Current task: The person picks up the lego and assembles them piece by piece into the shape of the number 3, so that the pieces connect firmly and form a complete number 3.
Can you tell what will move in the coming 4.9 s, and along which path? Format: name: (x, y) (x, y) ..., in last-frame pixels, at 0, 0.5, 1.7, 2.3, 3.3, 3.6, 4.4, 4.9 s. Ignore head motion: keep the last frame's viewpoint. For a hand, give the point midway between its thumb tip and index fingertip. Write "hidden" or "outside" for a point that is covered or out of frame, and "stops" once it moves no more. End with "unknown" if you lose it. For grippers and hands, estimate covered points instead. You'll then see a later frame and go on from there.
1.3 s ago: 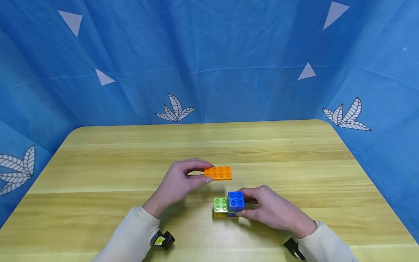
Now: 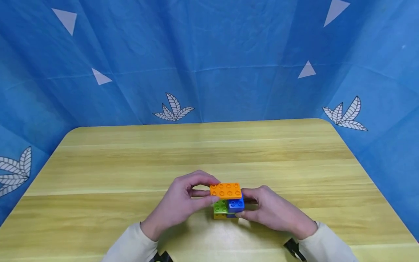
orange flat lego plate: (226, 191) (229, 197) (229, 199) (229, 198) (229, 200) (229, 200) (229, 198) (229, 186)
left hand: (221, 190) (225, 196) (225, 200) (226, 200) (227, 200) (226, 200) (221, 208) (220, 199)
right hand: (233, 207) (234, 207) (234, 205) (234, 199) (233, 202) (234, 203) (234, 199) (235, 188)

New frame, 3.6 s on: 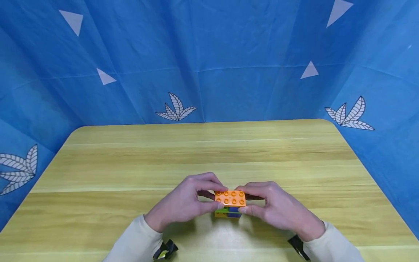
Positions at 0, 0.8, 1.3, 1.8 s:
orange flat lego plate: (230, 199) (230, 197) (230, 185) (232, 157)
blue, green and yellow lego stack: (229, 212) (229, 211) (228, 205) (236, 182)
left hand: (228, 198) (222, 207) (221, 198) (224, 177)
right hand: (235, 202) (236, 198) (237, 187) (242, 158)

